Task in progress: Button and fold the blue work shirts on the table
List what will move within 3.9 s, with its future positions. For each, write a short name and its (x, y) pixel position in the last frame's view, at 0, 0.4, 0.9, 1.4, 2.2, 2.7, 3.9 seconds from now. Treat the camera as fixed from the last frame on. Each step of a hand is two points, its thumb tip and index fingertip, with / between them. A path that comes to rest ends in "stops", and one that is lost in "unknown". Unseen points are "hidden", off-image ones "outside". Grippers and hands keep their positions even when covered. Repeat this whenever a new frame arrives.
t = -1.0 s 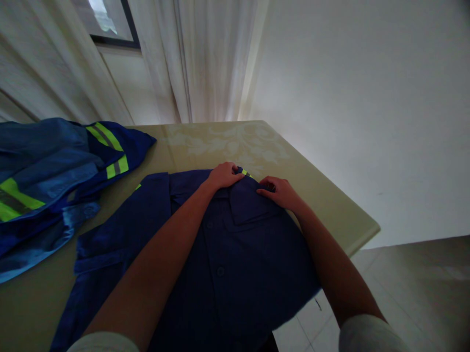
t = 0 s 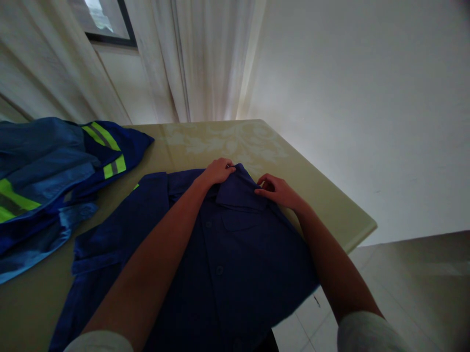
left hand: (235, 170)/(234, 172) (235, 168)/(232, 170) (232, 178)/(227, 171) (229, 176)/(225, 174) (242, 181)/(235, 184) (242, 176)/(233, 184) (233, 170)/(234, 167)
right hand: (255, 190)/(259, 187) (261, 191)/(265, 193) (264, 200)/(263, 194) (261, 201)/(257, 198) (273, 194)/(270, 192) (273, 193)/(271, 193) (263, 190)/(267, 190)

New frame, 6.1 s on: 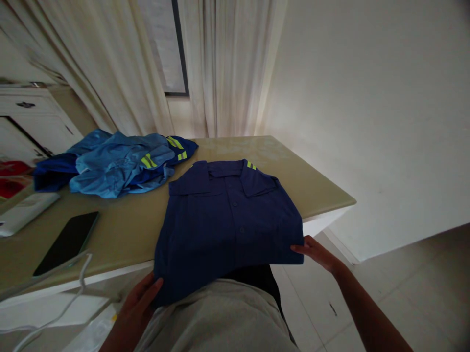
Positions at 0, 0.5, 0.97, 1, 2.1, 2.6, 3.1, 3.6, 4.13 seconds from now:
navy blue work shirt: (228, 220) (225, 176) (223, 186) (222, 186) (222, 203) (224, 212) (250, 168) (269, 146) (274, 150)
left hand: (160, 278)/(165, 275) (154, 167)/(159, 165) (170, 199)/(163, 194) (171, 199)/(164, 195) (173, 182)/(170, 176) (199, 189)/(198, 186) (221, 146)/(221, 145) (228, 160)/(229, 158) (218, 173)/(220, 171)
right hand: (293, 246)/(298, 248) (291, 148)/(285, 158) (278, 186)/(282, 183) (278, 187)/(282, 184) (267, 182)/(267, 173) (253, 192)/(247, 182) (280, 153)/(280, 150) (269, 166)/(269, 161) (267, 158)/(269, 156)

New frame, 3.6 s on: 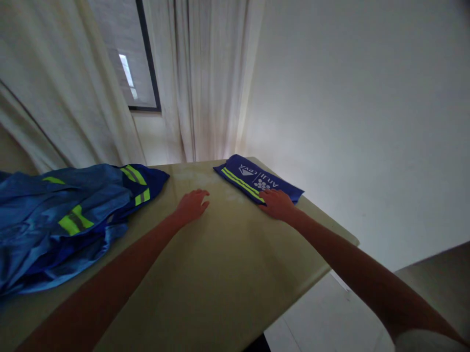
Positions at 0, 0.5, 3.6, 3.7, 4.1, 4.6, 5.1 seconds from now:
navy blue work shirt: (257, 180) (262, 178) (268, 181) stops
light blue work shirt: (55, 215) (55, 215) (195, 247) (197, 253) (262, 231) (193, 254) (179, 256)
left hand: (207, 200)/(209, 194) (194, 219)/(198, 213) outside/(226, 330) outside/(237, 337) unknown
right hand: (259, 204)/(258, 197) (253, 188)/(256, 184) (264, 228)/(258, 226) (272, 231)/(268, 233) outside/(441, 232) (231, 159)/(237, 141) (205, 320)/(198, 274)

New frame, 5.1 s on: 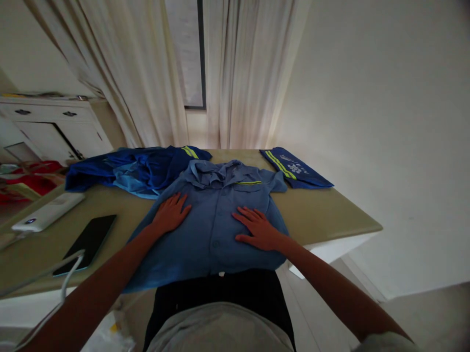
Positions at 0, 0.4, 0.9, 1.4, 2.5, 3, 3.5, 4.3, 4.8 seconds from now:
light blue work shirt: (214, 217) (229, 221) (226, 226) (227, 225) (227, 217) (227, 217) (227, 218) (227, 215) (226, 220)
left hand: (189, 206)/(185, 195) (199, 237)/(195, 222) (168, 174)/(169, 170) (206, 176)/(207, 172) (216, 163)/(215, 162) (216, 162)/(216, 158) (218, 164)/(215, 158) (220, 168)/(221, 168) (211, 165)/(211, 164)
right hand: (238, 233)/(234, 211) (266, 245)/(260, 222) (264, 245)/(261, 222) (251, 189)/(251, 187) (241, 166)/(241, 165) (236, 167)/(240, 161) (238, 168)/(239, 169) (224, 176)/(225, 173) (232, 174)/(230, 173)

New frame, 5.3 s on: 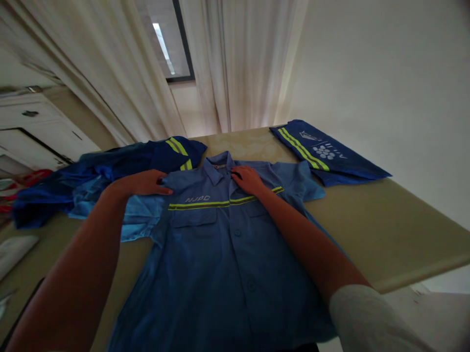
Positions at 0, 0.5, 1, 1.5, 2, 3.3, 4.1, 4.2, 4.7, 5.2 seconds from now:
light blue work shirt: (229, 242) (229, 244) (226, 231) (227, 230) (231, 241) (235, 244) (233, 255) (233, 259) (230, 263) (230, 266)
left hand: (176, 188)/(171, 187) (166, 176)/(157, 179) (188, 163)/(187, 164) (222, 197)/(221, 182) (221, 199)/(229, 198) (228, 201)/(233, 199) (242, 219)/(230, 232) (243, 229)/(230, 240) (240, 234)/(231, 244) (238, 233)/(232, 241)
right hand: (232, 175)/(229, 171) (230, 177)/(231, 168) (227, 168)/(230, 158) (229, 157)/(231, 152) (228, 207)/(229, 205) (234, 206)/(235, 207) (241, 248)/(240, 247) (240, 246)/(240, 245) (241, 240)/(249, 241) (239, 244)/(248, 245)

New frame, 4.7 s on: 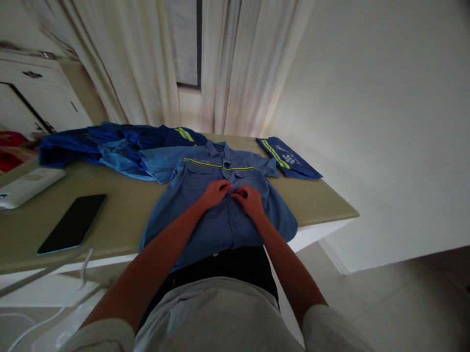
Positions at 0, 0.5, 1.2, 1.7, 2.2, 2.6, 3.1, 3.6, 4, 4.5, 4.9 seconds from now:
left hand: (232, 186)/(225, 193) (232, 183)/(226, 191) (240, 208)/(228, 209) (244, 202)/(235, 205) (243, 201)/(235, 203) (242, 199)/(233, 201) (241, 198)/(231, 201) (241, 195)/(229, 199) (240, 200)/(229, 203) (241, 196)/(232, 202) (218, 184)/(211, 175)
right hand: (231, 193)/(236, 195) (230, 195)/(235, 198) (233, 229)/(234, 224) (236, 219)/(237, 220) (237, 220)/(235, 220) (234, 215)/(237, 217) (234, 209)/(239, 214) (234, 213)/(233, 214) (235, 213)/(235, 215) (234, 212)/(238, 214) (243, 209)/(245, 196)

